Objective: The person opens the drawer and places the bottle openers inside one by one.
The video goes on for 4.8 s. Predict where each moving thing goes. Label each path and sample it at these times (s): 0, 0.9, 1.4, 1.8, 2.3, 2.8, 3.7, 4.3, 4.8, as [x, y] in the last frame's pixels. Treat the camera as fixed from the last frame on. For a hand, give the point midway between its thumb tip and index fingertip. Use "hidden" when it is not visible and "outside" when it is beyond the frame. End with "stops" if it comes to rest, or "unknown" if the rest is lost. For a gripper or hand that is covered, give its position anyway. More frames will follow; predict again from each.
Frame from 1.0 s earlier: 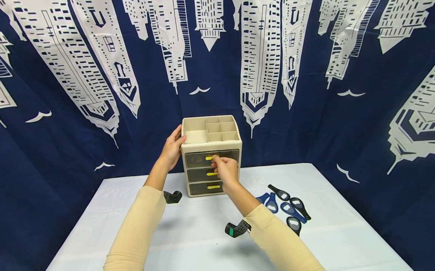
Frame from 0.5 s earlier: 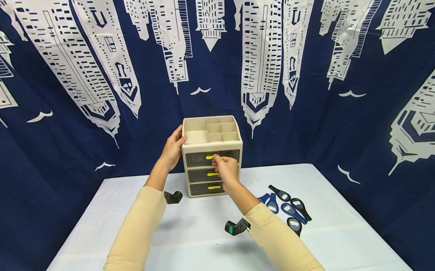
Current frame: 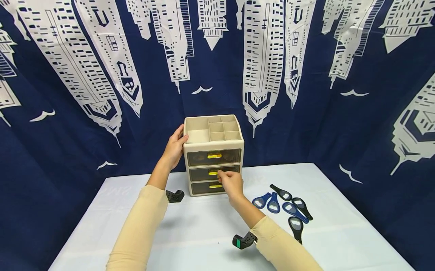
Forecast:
translucent drawer with yellow handle (middle drawer): [214, 174] [215, 175] [215, 177] [215, 179] [216, 181] [216, 183] [216, 186] [216, 189] [217, 192]
right hand: [222, 174] [220, 175] [221, 180] [221, 182] [221, 186] [222, 190] [222, 194] [223, 199] [224, 202]

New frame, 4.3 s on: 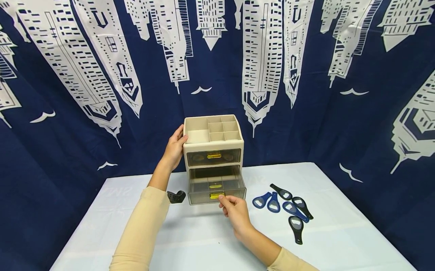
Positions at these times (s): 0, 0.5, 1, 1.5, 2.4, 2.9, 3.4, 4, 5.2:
black bottle opener: [296, 227] [296, 227] [296, 227] [296, 227] [296, 227] [296, 227] [297, 227] [298, 228] [274, 185]
right hand: [223, 199] [224, 202] [222, 205] [241, 203] [290, 204] [294, 215] [292, 222] [290, 225] [268, 182]

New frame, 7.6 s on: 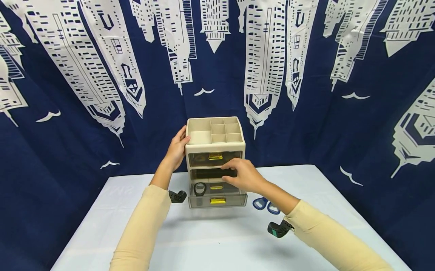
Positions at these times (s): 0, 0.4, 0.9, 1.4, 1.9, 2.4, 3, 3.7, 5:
blue bottle opener: [293, 211] [293, 211] [293, 211] [293, 211] [293, 211] [292, 209] [291, 203] [266, 174] [208, 181]
right hand: [226, 174] [241, 174] [261, 177] [279, 188] [289, 200] [291, 208] [290, 204] [265, 175] [210, 182]

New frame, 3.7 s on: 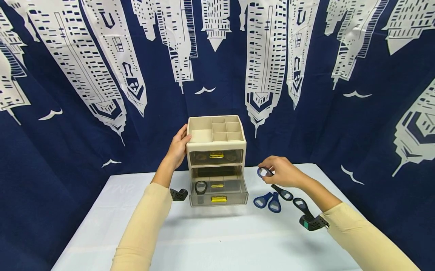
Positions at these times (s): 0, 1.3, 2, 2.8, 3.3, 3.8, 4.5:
blue bottle opener: [267, 172] [209, 180] stops
right hand: [266, 173] [211, 181] [220, 176] [246, 172] [265, 174] [285, 184] [303, 201]

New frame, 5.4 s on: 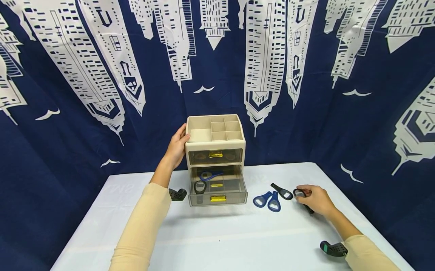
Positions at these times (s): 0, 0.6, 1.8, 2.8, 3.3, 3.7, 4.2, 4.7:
black bottle opener: [302, 199] [288, 185] [242, 173] [218, 186] stops
right hand: [301, 194] [287, 180] [241, 172] [222, 171] [238, 171] [251, 171] [261, 176] [264, 185]

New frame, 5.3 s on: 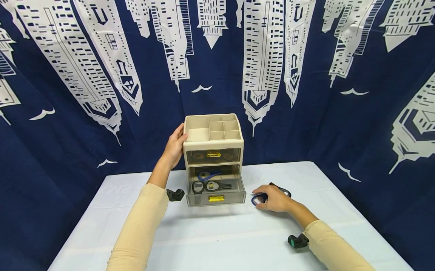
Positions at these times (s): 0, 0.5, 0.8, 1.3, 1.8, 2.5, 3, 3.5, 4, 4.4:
blue bottle opener: [260, 199] [259, 198] [257, 193] [262, 184] [263, 175] [238, 175] [222, 176] [223, 195] [223, 195] hidden
right hand: [259, 199] [258, 200] [257, 195] [261, 186] [261, 176] [236, 177] [221, 178] [222, 175] [224, 179] [222, 198]

